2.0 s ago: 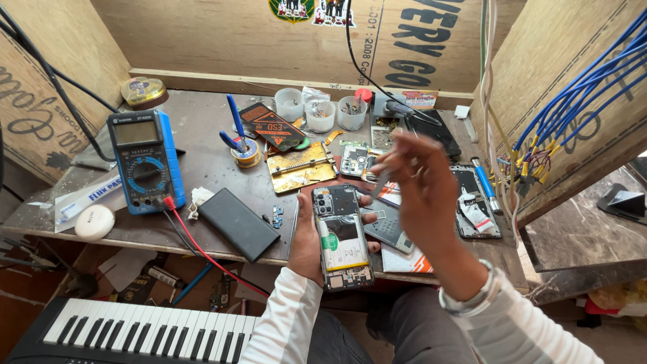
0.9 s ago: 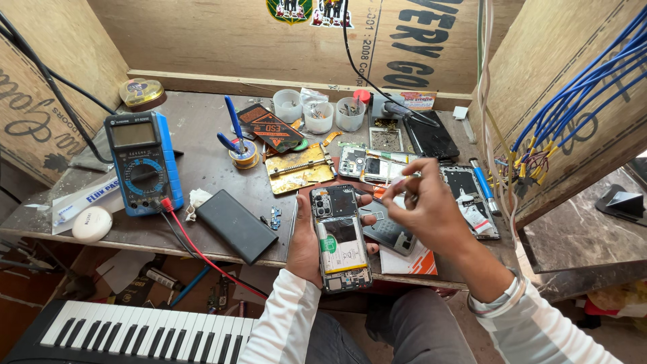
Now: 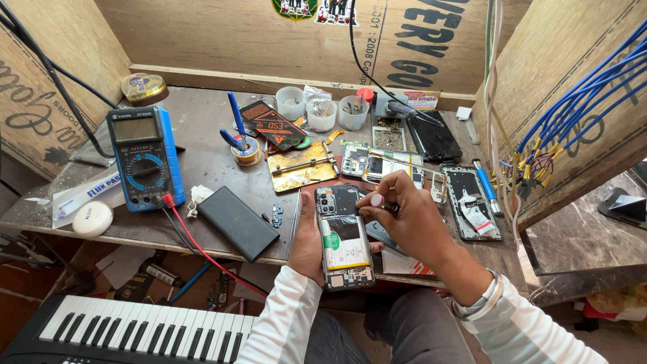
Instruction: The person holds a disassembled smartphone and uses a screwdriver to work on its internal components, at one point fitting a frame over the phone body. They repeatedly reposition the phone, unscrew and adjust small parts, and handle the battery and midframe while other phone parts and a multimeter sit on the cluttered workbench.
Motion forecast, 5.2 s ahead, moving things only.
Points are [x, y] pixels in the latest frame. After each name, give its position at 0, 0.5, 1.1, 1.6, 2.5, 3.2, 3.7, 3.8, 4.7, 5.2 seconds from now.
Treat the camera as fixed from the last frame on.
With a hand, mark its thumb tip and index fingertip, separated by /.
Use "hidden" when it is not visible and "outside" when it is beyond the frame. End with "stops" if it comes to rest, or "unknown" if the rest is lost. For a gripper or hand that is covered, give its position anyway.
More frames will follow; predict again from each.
precision screwdriver with pink cap: [385, 204] [402, 174] [394, 181] [380, 194] [386, 191] [384, 202] [384, 204] [408, 193] [386, 178] [398, 156]
right hand: [371, 205]/[382, 194] [404, 171]/[427, 141] [391, 178]/[412, 149] [378, 198]/[378, 179] [380, 179]/[399, 165] [385, 221]/[367, 189] [379, 218]/[375, 187] [386, 205]/[397, 172] [372, 188]/[385, 172] [400, 161]/[425, 116]

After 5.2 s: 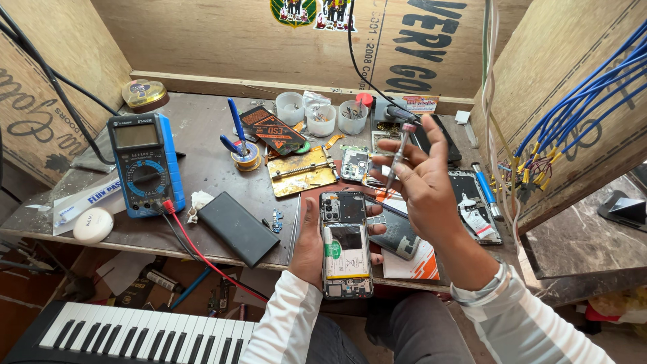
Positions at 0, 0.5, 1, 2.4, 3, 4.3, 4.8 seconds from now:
precision screwdriver with pink cap: [397, 160] [394, 161] [391, 162] [377, 165] [403, 160] [414, 186] [368, 191]
left hand: [300, 198]/[360, 189] [303, 198]/[360, 190] [304, 198]/[360, 189] [307, 198]/[363, 190] [297, 200]/[356, 192] [295, 198]/[360, 190] [324, 206]/[364, 199]
right hand: [400, 165]/[424, 120] [391, 161]/[425, 121] [388, 162]/[416, 126] [372, 172]/[392, 136] [412, 150]/[427, 123] [394, 198]/[421, 166] [354, 206]/[373, 179]

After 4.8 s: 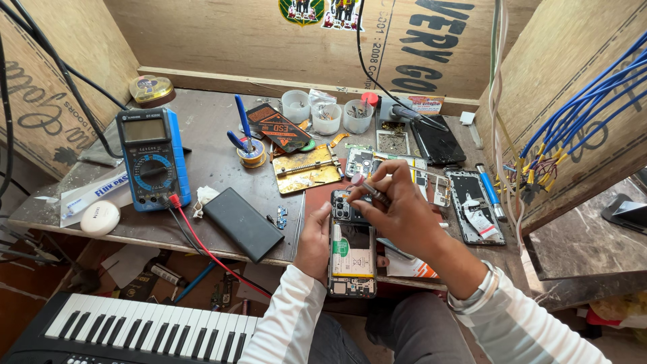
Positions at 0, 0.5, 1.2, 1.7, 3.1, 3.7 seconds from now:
precision screwdriver with pink cap: [372, 190] [360, 183] [352, 187] [379, 156] [363, 170] [362, 170]
left hand: [328, 204]/[367, 198] [335, 219]/[343, 216] [336, 212]/[375, 217] [334, 210]/[369, 187] [333, 210]/[364, 212] [332, 212]/[364, 214]
right hand: [357, 204]/[377, 178] [352, 195]/[363, 175] [342, 195]/[355, 178] [382, 163]/[385, 121] [359, 172]/[382, 135] [357, 174]/[379, 137]

